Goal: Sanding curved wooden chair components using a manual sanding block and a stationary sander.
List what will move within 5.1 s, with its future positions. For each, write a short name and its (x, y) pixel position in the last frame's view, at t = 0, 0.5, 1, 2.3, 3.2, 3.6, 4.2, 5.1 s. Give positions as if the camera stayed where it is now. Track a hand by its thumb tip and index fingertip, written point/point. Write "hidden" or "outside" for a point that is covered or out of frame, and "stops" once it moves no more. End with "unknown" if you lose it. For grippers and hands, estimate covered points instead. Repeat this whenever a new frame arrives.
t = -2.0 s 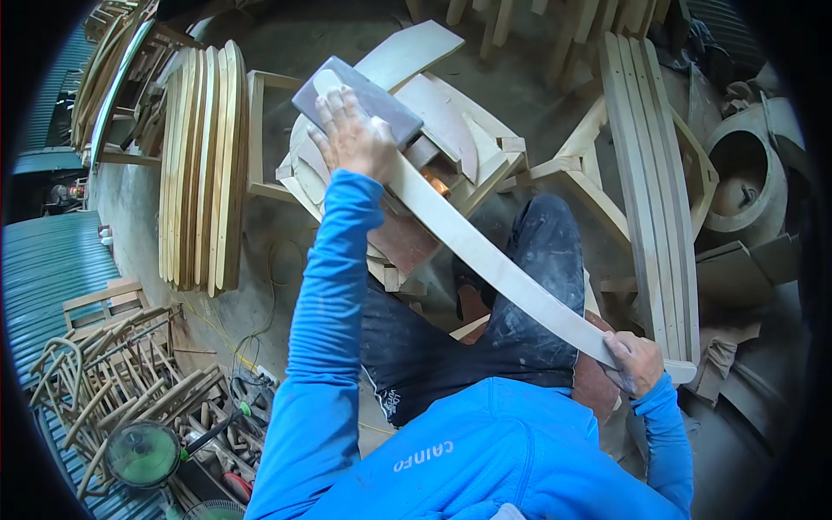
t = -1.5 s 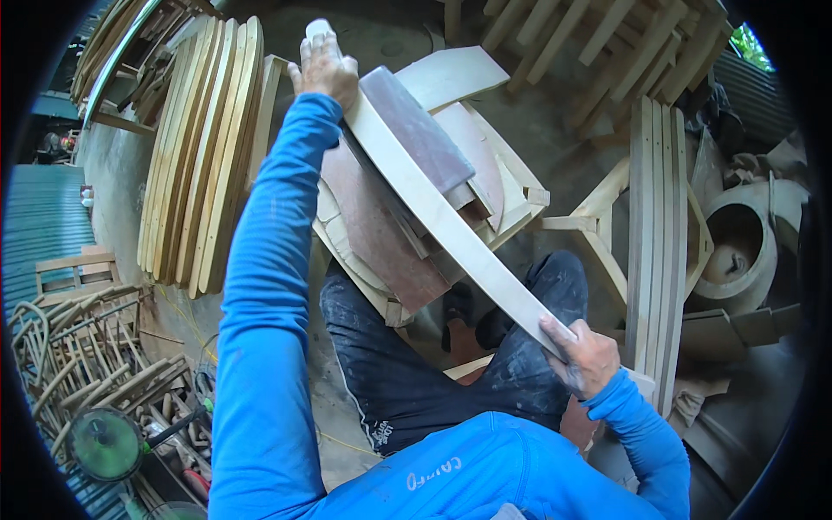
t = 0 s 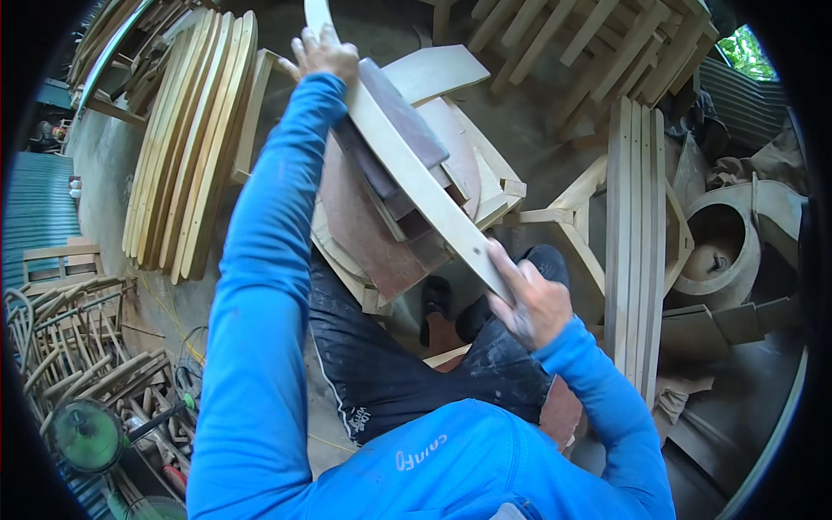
curved wooden chair slat: (394, 156) (370, 141) (366, 117) (361, 97) (490, 321) (468, 272) (483, 301) (440, 238)
left hand: (339, 45)/(319, 22) (349, 81)/(316, 56) (349, 59)/(316, 38) (343, 53)/(308, 36) (410, 164)/(368, 114) (364, 98)/(333, 62) (400, 156)/(367, 110) (351, 75)/(330, 44)
right hand: (493, 300)/(491, 245) (461, 274)/(470, 222) (445, 242)/(457, 199) (421, 197)/(435, 149) (622, 426)/(625, 406) (623, 401)/(621, 377) (619, 400)/(623, 391) (587, 392)/(596, 370)

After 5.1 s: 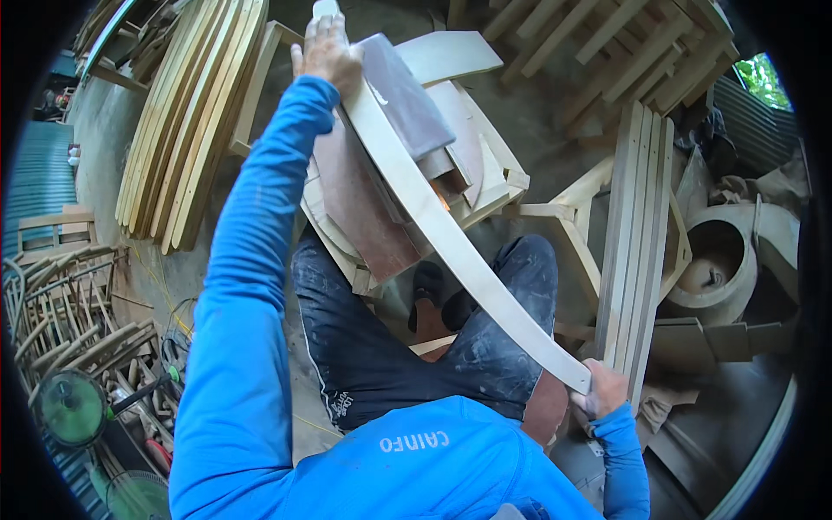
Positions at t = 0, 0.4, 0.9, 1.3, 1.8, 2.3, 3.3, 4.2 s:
curved wooden chair slat: (435, 224) (401, 138) (369, 84) (441, 192) (350, 67) (327, 27) (428, 156) (523, 219)
left hand: (358, 52)/(339, 19) (339, 12)/outside (365, 51)/(335, 25) (421, 120)/(388, 79) (350, 22)/outside outside (483, 206)/(450, 148) (512, 179)/(476, 120)
right hand: (573, 394)/(584, 372) (517, 307)/(539, 289) (457, 204)/(484, 178) (521, 336)/(536, 302) (442, 201)/(452, 155) (369, 101)/(386, 59) (533, 320)/(541, 277) (554, 389)/(571, 376)

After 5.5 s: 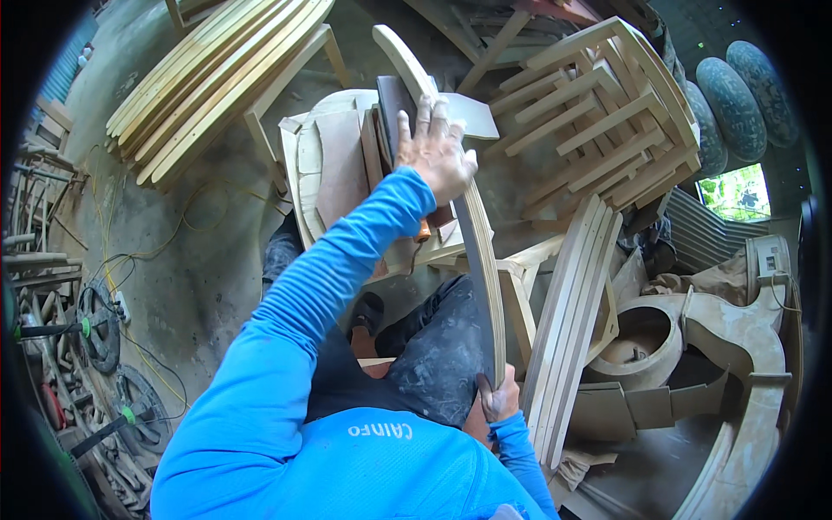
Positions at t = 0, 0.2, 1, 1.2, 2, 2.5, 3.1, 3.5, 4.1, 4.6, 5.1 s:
curved wooden chair slat: (472, 221) (455, 195) (417, 90) (410, 81) (407, 41) (399, 38) (424, 117) (487, 249) (465, 186) (430, 130) (426, 107)
left hand: (464, 149)/(453, 115) (443, 121)/(433, 92) (390, 38)/(395, 35) (386, 28)/(394, 25) (389, 19)/(384, 20) (410, 25)/(391, 16) (426, 69)/(404, 41) (483, 184)/(463, 129) (448, 112)/(428, 76) (410, 54)/(397, 33) (385, 34)/(388, 35)
right hand: (479, 374)/(495, 357) (473, 365)/(491, 342) (442, 226)/(456, 198) (433, 191)/(445, 160) (401, 63)/(415, 51) (401, 69)/(416, 53) (472, 278)/(480, 247) (493, 452)/(506, 436) (488, 418)/(502, 399) (471, 339)/(485, 308) (457, 279)/(474, 241)

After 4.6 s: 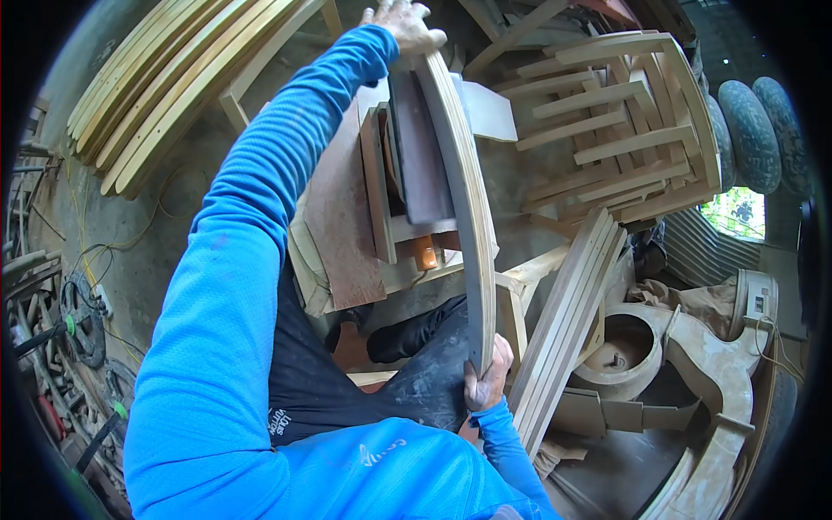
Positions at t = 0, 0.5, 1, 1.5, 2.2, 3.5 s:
curved wooden chair slat: (458, 146) (452, 108) (432, 84) (429, 44) (441, 20) (734, 275)
left hand: (444, 43)/(428, 11) (406, 5)/(410, 5) outside outside outside (670, 280)/(780, 269)
right hand: (469, 365)/(488, 341) (466, 318)/(490, 284) (451, 240)/(470, 195) (439, 142)/(459, 102) (432, 49)/(456, 34) unknown

